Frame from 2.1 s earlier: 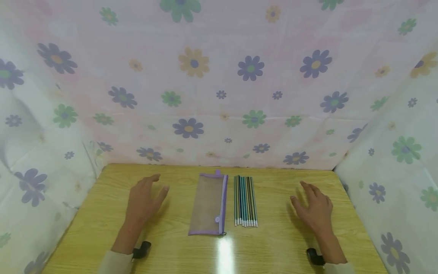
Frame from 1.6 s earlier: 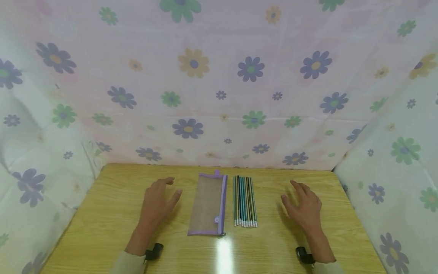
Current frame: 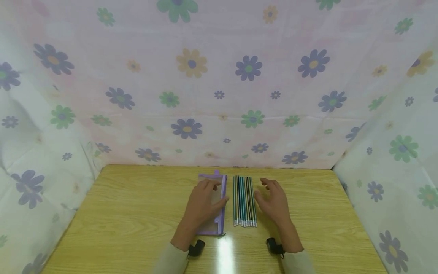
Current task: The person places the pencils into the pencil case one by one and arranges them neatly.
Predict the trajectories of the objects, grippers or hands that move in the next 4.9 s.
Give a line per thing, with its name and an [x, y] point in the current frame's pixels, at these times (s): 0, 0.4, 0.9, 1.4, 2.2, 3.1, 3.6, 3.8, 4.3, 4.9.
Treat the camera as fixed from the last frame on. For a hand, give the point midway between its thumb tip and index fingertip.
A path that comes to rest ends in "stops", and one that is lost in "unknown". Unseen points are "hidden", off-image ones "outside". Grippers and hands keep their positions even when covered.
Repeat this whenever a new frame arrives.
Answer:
green striped pencil: [254, 202] [254, 202] [254, 202] [254, 202] [256, 204] [248, 203] [243, 203] [238, 202] [229, 200] [224, 199]
right hand: [253, 185] [251, 188] [250, 200] [251, 209] [250, 210] [247, 209] [241, 208] [237, 207] [229, 204] [222, 202]

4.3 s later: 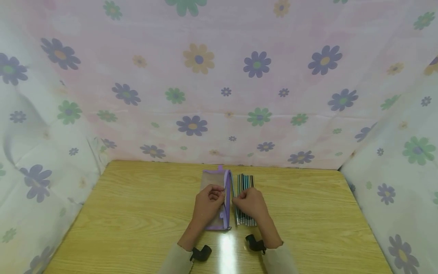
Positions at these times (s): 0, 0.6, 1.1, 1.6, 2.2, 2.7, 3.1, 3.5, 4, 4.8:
right hand: [234, 203] [226, 201] [227, 200] [226, 200] [224, 201] [230, 197] [239, 194] [246, 193] [251, 193] [253, 198]

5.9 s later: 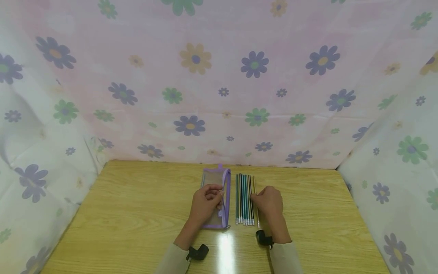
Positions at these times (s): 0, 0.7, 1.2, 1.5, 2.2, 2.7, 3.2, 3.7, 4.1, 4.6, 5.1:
yellow striped pencil: [256, 202] [250, 200] [243, 200] [239, 200] [233, 199] [229, 199] [227, 198] hidden hidden hidden hidden
right hand: [251, 200] [247, 198] [238, 198] [235, 197] [229, 195] [225, 194] [225, 194] [227, 193] [234, 190] [245, 188] [250, 190]

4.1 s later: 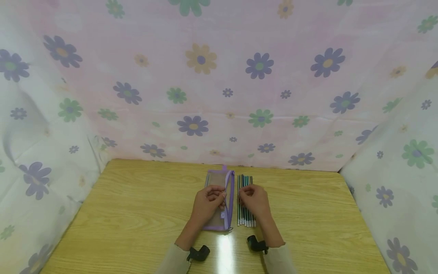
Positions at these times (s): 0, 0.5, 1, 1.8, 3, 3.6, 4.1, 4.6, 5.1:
dark red striped pencil: hidden hidden [253, 201] [253, 201] [256, 202] [254, 200] [248, 197] [240, 198] [235, 199]
right hand: [236, 191] [247, 189] [251, 191] [251, 196] [251, 202] [251, 199] [243, 195] [236, 196] [230, 196]

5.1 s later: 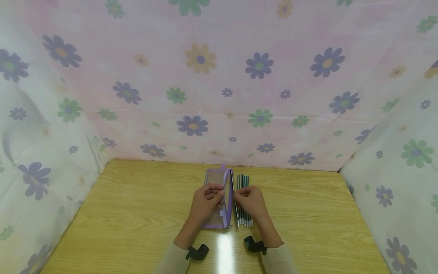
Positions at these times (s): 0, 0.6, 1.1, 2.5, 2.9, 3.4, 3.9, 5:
right hand: [230, 195] [226, 192] [226, 193] [241, 191] [247, 192] [247, 197] [248, 203] [247, 201]

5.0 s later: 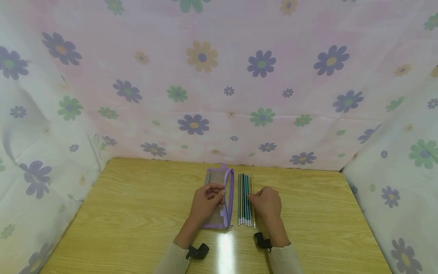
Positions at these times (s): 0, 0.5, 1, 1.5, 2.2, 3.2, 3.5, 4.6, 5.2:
yellow striped pencil: [254, 202] [249, 201] [242, 201] [236, 200] [231, 199] [228, 199] hidden hidden hidden
right hand: [248, 200] [244, 201] [237, 199] [232, 197] [227, 193] [227, 193] [231, 192] [248, 193] [247, 200]

